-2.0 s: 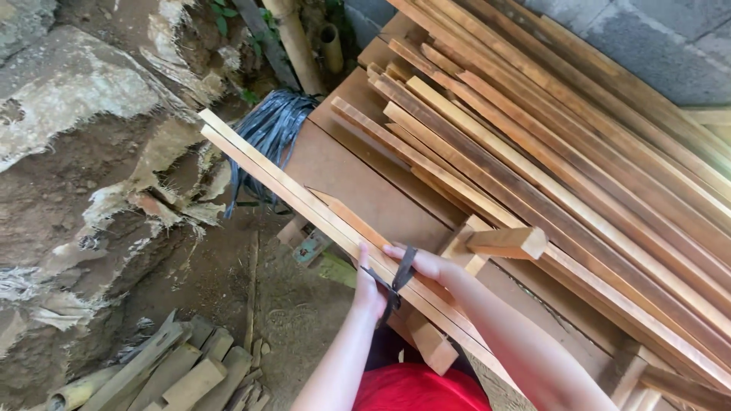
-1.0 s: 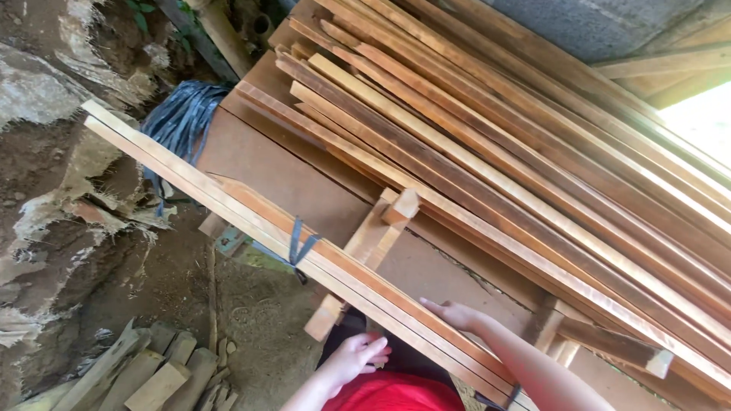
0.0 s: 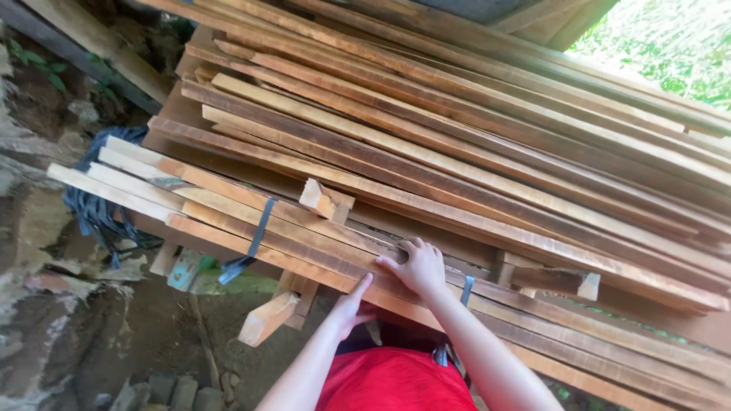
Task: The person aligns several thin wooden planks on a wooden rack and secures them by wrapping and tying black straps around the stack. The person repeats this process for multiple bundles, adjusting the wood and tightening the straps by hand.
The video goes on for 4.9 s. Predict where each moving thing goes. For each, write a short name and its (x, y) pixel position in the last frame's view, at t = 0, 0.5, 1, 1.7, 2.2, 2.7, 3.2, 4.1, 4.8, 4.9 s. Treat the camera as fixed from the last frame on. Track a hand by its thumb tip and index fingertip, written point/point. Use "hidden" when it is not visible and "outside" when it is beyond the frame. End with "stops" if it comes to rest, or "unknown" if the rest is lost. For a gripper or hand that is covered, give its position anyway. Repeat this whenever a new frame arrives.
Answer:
strapped bundle of thin wooden planks: (394, 280) (391, 278) (388, 282) (402, 277) (413, 289) (429, 296) (425, 287) (410, 288) (402, 284) (392, 283)
left hand: (368, 277)/(371, 280) (351, 282)/(355, 287) (350, 280)/(350, 282) (429, 292)/(425, 263) (508, 287)/(470, 281) (511, 300)/(472, 296) (470, 265)/(436, 270) (408, 327)/(404, 279) (411, 327)/(406, 279) (409, 317)/(395, 290)
right hand: (376, 264)/(400, 249) (450, 331)/(439, 331) (463, 324)/(446, 325) (465, 327)/(451, 329) (511, 337)/(481, 309) (520, 348)/(488, 328) (502, 334)/(466, 322) (407, 247)/(424, 251) (402, 244)/(408, 244) (388, 244)/(393, 246)

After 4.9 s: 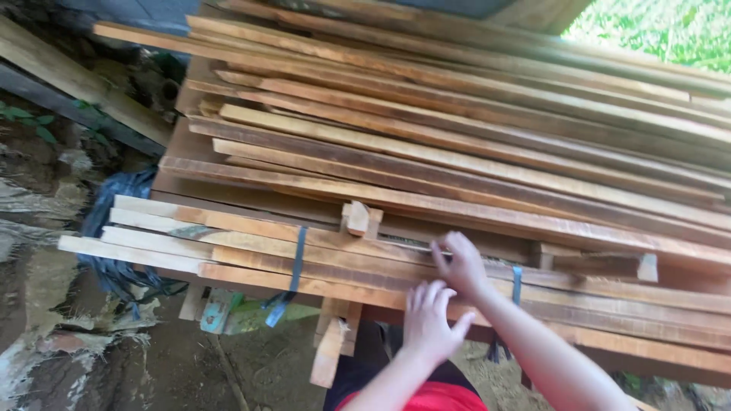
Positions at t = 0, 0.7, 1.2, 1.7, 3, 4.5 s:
strapped bundle of thin wooden planks: (445, 285) (394, 276) (395, 275) (426, 281) (432, 336) (468, 343)
left hand: (471, 317)/(450, 292) (237, 257)/(244, 264) (237, 259)/(252, 261) (257, 329)/(270, 325) (404, 364)/(409, 368) (550, 332)/(520, 322)
right hand: (434, 246)/(439, 248) (252, 244)/(293, 230) (253, 238)/(283, 223) (384, 261)/(384, 252) (407, 354)/(447, 320) (538, 339)/(503, 324)

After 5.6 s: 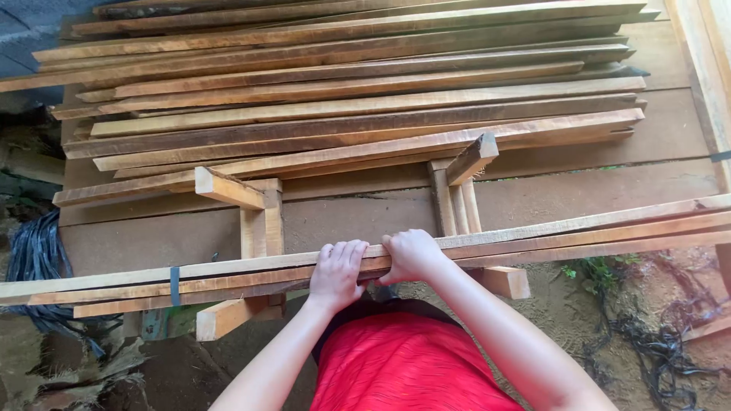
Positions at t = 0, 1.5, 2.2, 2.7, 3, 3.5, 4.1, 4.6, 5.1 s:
strapped bundle of thin wooden planks: (348, 263) (227, 278) (337, 272) (338, 265) (335, 259) (332, 250) (327, 238) stops
left hand: (363, 283)/(364, 243) (177, 306)/(199, 286) (290, 339)/(298, 335) (315, 295)/(311, 290) (316, 285)/(316, 282) (311, 282)/(324, 279) (318, 262)/(328, 265) (318, 271)/(325, 273) (273, 267)/(287, 271)
right hand: (380, 287)/(395, 253) (145, 290)/(170, 272) (329, 240)/(344, 244) (340, 246)/(367, 257) (336, 247)/(359, 264) (333, 240)/(353, 257) (324, 223)/(363, 223) (318, 226)/(344, 216) (413, 257)/(407, 264)

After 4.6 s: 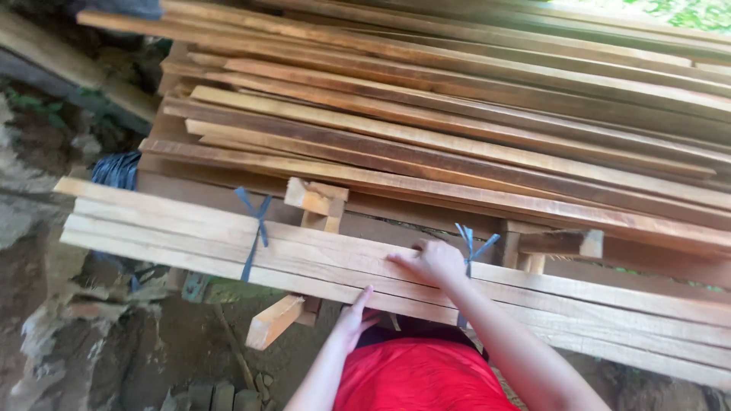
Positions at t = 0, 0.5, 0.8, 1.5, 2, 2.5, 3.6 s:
strapped bundle of thin wooden planks: (400, 280) (393, 274) (394, 270) (401, 258) (410, 268) (416, 274) (408, 272)
left hand: (368, 292)/(370, 291) (327, 271)/(336, 276) (321, 275)/(329, 274) (341, 272)/(336, 273) (523, 283)/(504, 258) (533, 288)/(487, 264) (399, 259)/(393, 238)
right hand: (390, 257)/(415, 252) (470, 317)/(459, 319) (477, 316)/(461, 316) (481, 294)/(470, 295) (523, 306)/(490, 290) (536, 307)/(507, 294) (397, 234)/(416, 242)

